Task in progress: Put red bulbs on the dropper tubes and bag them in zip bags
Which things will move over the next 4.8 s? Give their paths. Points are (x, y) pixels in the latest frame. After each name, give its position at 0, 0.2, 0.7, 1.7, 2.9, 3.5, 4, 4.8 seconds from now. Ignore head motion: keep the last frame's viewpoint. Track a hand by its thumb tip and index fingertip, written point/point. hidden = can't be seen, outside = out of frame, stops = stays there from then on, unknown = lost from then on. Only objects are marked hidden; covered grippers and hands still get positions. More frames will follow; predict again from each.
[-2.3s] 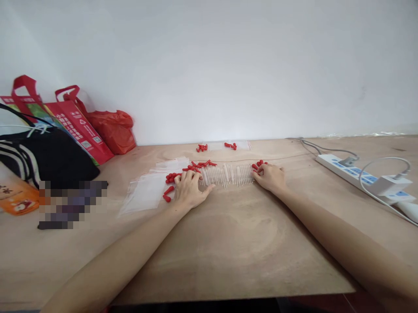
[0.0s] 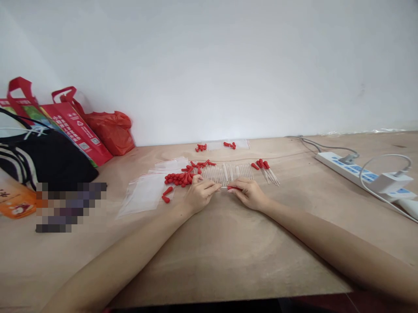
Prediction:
red rubber bulb: (232, 187) (231, 189) (231, 191) (265, 151) hidden hidden (263, 162) (263, 162)
clear dropper tube: (221, 187) (222, 189) (222, 191) (269, 166) hidden hidden (270, 174) (270, 174)
red rubber bulb: (255, 166) (255, 166) (255, 166) (255, 166) (254, 165) (252, 157) (238, 181) (233, 187)
clear dropper tube: hidden hidden hidden hidden hidden (229, 171) (217, 185) (220, 187)
left hand: (215, 188)/(222, 188) (213, 188)/(223, 190) (216, 191)/(223, 193) (212, 187)/(208, 180) (222, 172)/(218, 171) (226, 169)/(222, 167) (209, 187)/(216, 186) (211, 188)/(218, 189)
right hand: (230, 191)/(226, 191) (230, 192)/(227, 193) (228, 195)/(226, 194) (260, 157)/(259, 158) (254, 165)/(256, 167) (253, 159)/(252, 158) (238, 184)/(240, 181) (231, 189)/(228, 190)

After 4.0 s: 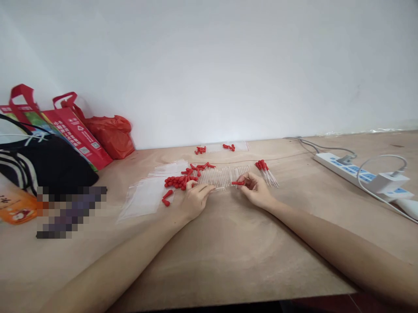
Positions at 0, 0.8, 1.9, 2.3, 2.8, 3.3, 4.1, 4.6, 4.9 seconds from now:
red rubber bulb: (238, 183) (232, 189) (231, 195) (232, 198) (231, 186) (254, 158) (252, 165) stops
clear dropper tube: (217, 188) (220, 190) (222, 196) (222, 196) (221, 189) (257, 176) hidden hidden (261, 177)
red rubber bulb: hidden hidden hidden hidden hidden hidden (192, 181) (206, 182) (216, 196)
clear dropper tube: hidden hidden hidden hidden hidden hidden hidden (246, 165) (235, 185)
left hand: (209, 190)/(216, 189) (211, 191)/(218, 191) (210, 197)/(221, 195) (213, 197)/(222, 198) (218, 193)/(223, 190) (199, 184)/(201, 177) (194, 179)/(195, 177) (203, 185)/(208, 180) (211, 200)/(219, 199)
right hand: (238, 186)/(240, 184) (231, 191)/(227, 192) (229, 198)/(227, 197) (227, 201)/(226, 198) (225, 191)/(224, 188) (253, 160)/(252, 159) (250, 170)/(253, 171) (247, 165)/(249, 167) (241, 188)/(237, 189)

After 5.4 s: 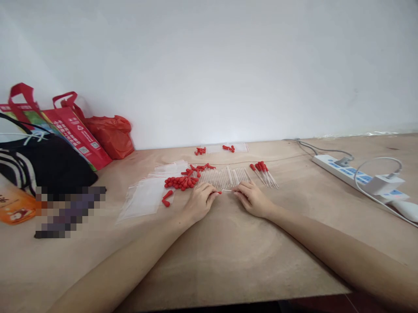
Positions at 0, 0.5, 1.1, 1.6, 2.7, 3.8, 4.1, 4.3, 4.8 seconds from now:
red rubber bulb: (217, 192) (217, 193) (218, 198) (219, 200) (256, 165) stops
clear dropper tube: (228, 190) (227, 193) (227, 198) (227, 200) (260, 174) hidden hidden hidden hidden
red rubber bulb: hidden hidden hidden hidden hidden (197, 177) (217, 196) (216, 199) (216, 192)
clear dropper tube: hidden hidden hidden hidden hidden (248, 170) (240, 183) (234, 189) (229, 192)
left hand: (218, 193)/(218, 197) (219, 194)/(220, 196) (221, 198)/(221, 202) (222, 201)/(222, 204) (201, 188)/(197, 182) (198, 178)/(199, 178) (212, 197)/(217, 198) (214, 204)/(218, 202) (217, 195)/(221, 193)
right hand: (236, 194)/(232, 195) (235, 197)/(231, 197) (235, 199)/(231, 200) (230, 199)/(230, 205) (257, 171)/(261, 171) (251, 171)/(252, 171) (248, 187)/(242, 184) (245, 190)/(237, 190) (236, 194)/(233, 196)

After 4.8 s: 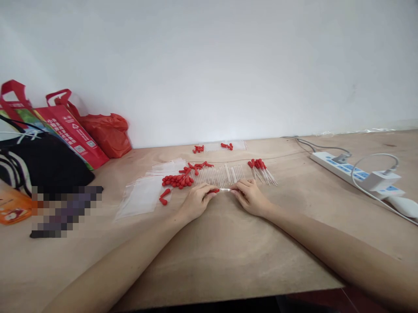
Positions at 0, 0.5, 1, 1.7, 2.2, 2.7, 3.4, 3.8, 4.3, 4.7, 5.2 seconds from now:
red rubber bulb: (214, 190) (214, 194) (215, 198) (217, 202) (238, 160) (253, 161) hidden hidden (251, 161) stops
clear dropper tube: (226, 190) (224, 194) (225, 197) (224, 201) (248, 170) (257, 172) hidden hidden hidden hidden hidden
red rubber bulb: hidden hidden hidden hidden hidden hidden hidden (202, 155) (210, 193) (210, 194) (212, 201)
clear dropper tube: hidden hidden hidden hidden hidden hidden hidden (241, 176) (226, 186) (223, 194) (221, 199)
left hand: (215, 193)/(219, 191) (217, 194)/(219, 196) (219, 199)/(220, 201) (221, 202)/(220, 205) (213, 195)/(212, 176) (211, 194)/(213, 183) (203, 162)/(204, 160) (204, 158)/(205, 158) (213, 196)/(216, 195) (214, 196)/(216, 194) (216, 201)/(216, 203)
right hand: (233, 192)/(230, 193) (231, 195)/(228, 196) (232, 197)/(229, 200) (228, 200)/(229, 205) (247, 172)/(245, 175) (256, 167)/(258, 167) (241, 171)/(246, 173) (243, 171)/(246, 173) (234, 192)/(228, 189) (229, 198)/(223, 197) (231, 198)/(223, 200)

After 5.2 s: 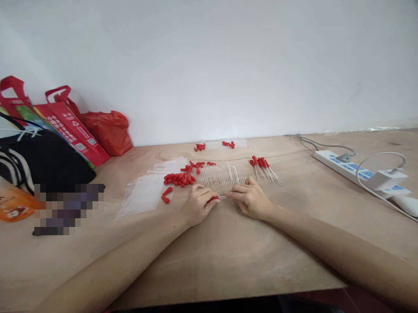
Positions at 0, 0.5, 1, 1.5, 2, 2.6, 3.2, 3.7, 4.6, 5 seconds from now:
red rubber bulb: (215, 199) (217, 201) (241, 159) (255, 160) (254, 158) hidden hidden hidden hidden hidden
clear dropper tube: (223, 197) (223, 201) (252, 169) (262, 172) hidden hidden hidden hidden hidden hidden
red rubber bulb: hidden hidden hidden hidden hidden hidden (216, 191) (216, 192) (218, 201) (216, 203)
clear dropper tube: hidden hidden hidden hidden hidden (243, 171) (234, 184) (228, 191) (227, 199) (226, 201)
left hand: (219, 199)/(219, 201) (220, 202)/(219, 205) (214, 197)/(215, 180) (213, 197)/(215, 190) (214, 198)/(215, 193) (205, 167)/(195, 169) (215, 193)/(218, 189) (218, 195)/(221, 193) (221, 202)/(222, 204) (222, 203)/(222, 206)
right hand: (234, 197)/(225, 198) (227, 199)/(225, 204) (253, 170)/(249, 170) (264, 166)/(266, 167) (248, 170)/(250, 174) (244, 167)/(247, 171) (241, 187)/(239, 188) (234, 194)/(231, 195) (232, 199)/(229, 200) (229, 201)/(229, 204)

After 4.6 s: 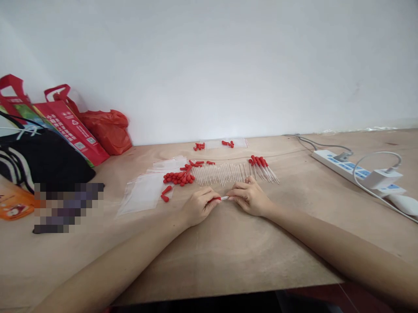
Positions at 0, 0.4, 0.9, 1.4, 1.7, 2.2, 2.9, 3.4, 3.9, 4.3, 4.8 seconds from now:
red rubber bulb: (216, 199) (215, 201) (218, 191) (265, 158) (264, 161) (265, 159) (269, 162) stops
clear dropper tube: (226, 197) (225, 200) (231, 190) (272, 167) (269, 170) (268, 171) (269, 174) stops
red rubber bulb: (211, 163) (211, 163) (211, 163) (211, 163) (211, 163) (211, 163) (211, 163) (211, 163) (211, 163) (212, 160) (210, 187)
clear dropper tube: hidden hidden hidden hidden hidden hidden hidden (246, 168) (239, 173) (231, 184) (230, 181)
left hand: (220, 200)/(221, 202) (221, 202)/(221, 205) (217, 196)/(219, 188) (212, 196)/(213, 190) (212, 196)/(213, 194) (212, 196)/(213, 194) (213, 196)/(213, 194) (207, 192)/(208, 190) (207, 164)/(206, 163) (211, 161)/(209, 161) (208, 189)/(214, 186)
right hand: (231, 198)/(227, 199) (227, 200)/(228, 203) (235, 192)/(230, 193) (271, 166)/(271, 165) (264, 168)/(263, 168) (265, 166)/(267, 165) (266, 168)/(264, 166) (251, 171)/(251, 170) (243, 177)/(244, 179) (240, 188)/(236, 188) (240, 186)/(231, 184)

